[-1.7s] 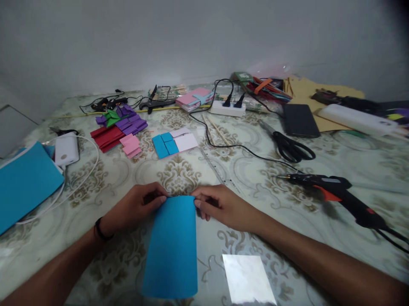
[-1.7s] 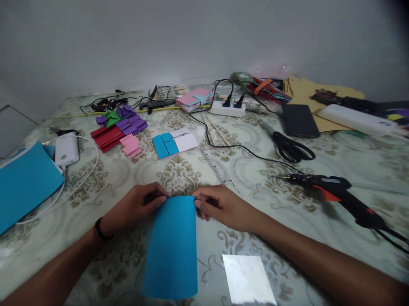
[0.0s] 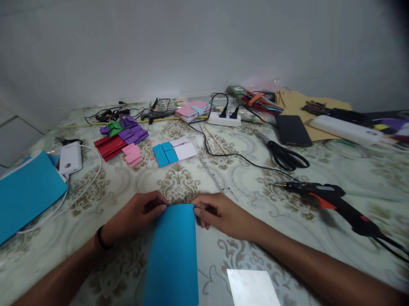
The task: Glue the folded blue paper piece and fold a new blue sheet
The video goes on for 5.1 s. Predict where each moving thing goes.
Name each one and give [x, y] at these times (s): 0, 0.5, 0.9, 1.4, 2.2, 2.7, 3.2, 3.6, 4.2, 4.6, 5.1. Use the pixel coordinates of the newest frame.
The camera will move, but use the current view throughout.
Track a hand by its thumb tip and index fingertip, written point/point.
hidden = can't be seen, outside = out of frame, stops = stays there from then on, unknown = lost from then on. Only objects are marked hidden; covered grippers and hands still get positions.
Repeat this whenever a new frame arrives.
loosely folded blue paper sheet: [174, 257] [174, 257] [181, 259] [167, 243] [171, 251] [180, 256] [184, 240] [194, 245] [197, 238] [202, 240] [207, 242]
left hand: [167, 206]/[168, 209] [168, 206]/[167, 209] [168, 208]/[172, 203] [161, 194]/[166, 216] [174, 220]/[175, 221] [174, 217]/[170, 220] [178, 195]/[174, 192] [175, 203]/[177, 196] [175, 202]/[177, 199] [174, 203]/[178, 201] [176, 208]/[179, 204]
right hand: [189, 211]/[193, 216] [190, 211]/[193, 216] [191, 210]/[193, 216] [191, 216]/[201, 216] [188, 224]/[197, 229] [192, 222]/[202, 226] [195, 209]/[204, 212] [196, 205]/[205, 210] [195, 201]/[207, 208] [196, 196]/[202, 202] [196, 197]/[200, 200]

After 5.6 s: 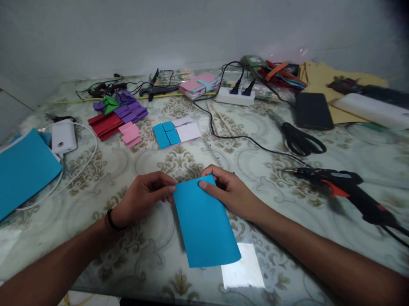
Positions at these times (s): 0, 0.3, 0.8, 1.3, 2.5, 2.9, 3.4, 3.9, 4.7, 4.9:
loosely folded blue paper sheet: [204, 221] [202, 221] [197, 207] [201, 209] [201, 212] [202, 213] [200, 215] [201, 217] [203, 220] [203, 220]
left hand: [176, 189]/[178, 187] [175, 188]/[177, 184] [170, 177]/[170, 176] [173, 183]/[173, 181] [173, 185]/[177, 182] [173, 185]/[176, 182] [172, 185]/[176, 183] stops
right hand: [198, 182]/[201, 184] [197, 183]/[198, 180] [197, 181]/[200, 183] [197, 183]/[196, 185] [198, 180]/[206, 187] [198, 179]/[211, 187] [198, 178]/[209, 187] [200, 175]/[213, 188] [201, 173]/[213, 189] [201, 173]/[211, 190]

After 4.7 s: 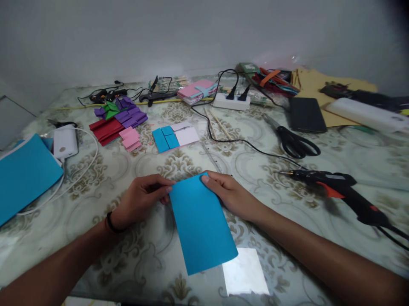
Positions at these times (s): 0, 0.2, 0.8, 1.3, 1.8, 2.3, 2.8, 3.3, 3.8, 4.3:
loosely folded blue paper sheet: [201, 223] [201, 223] [202, 225] [202, 226] [201, 228] [194, 222] [194, 221] [193, 216] [186, 211] [194, 215]
left hand: [172, 189]/[176, 188] [172, 190]/[176, 188] [173, 190]/[176, 189] [173, 191]/[176, 191] [173, 192]/[177, 190] [170, 185]/[173, 184] [172, 187]/[173, 177] [174, 189]/[174, 171] [170, 183]/[170, 171] [171, 190]/[175, 170]
right hand: [200, 176]/[211, 192] [199, 176]/[209, 193] [200, 175]/[209, 193] [200, 176]/[205, 193] [199, 176]/[203, 193] [197, 180]/[206, 195] [196, 184]/[208, 197] [197, 180]/[206, 195] [195, 184]/[201, 198] [198, 180]/[202, 194]

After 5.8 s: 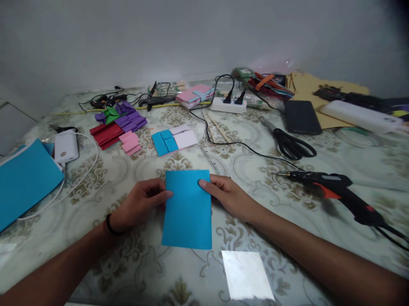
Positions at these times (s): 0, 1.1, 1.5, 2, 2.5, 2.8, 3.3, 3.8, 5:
left hand: [174, 192]/[163, 202] [169, 188]/[163, 198] [168, 189]/[162, 201] [169, 196]/[168, 204] [171, 200]/[166, 209] [172, 200]/[166, 209] [172, 201]/[168, 209] [172, 202]/[168, 210] [171, 205]/[176, 208]

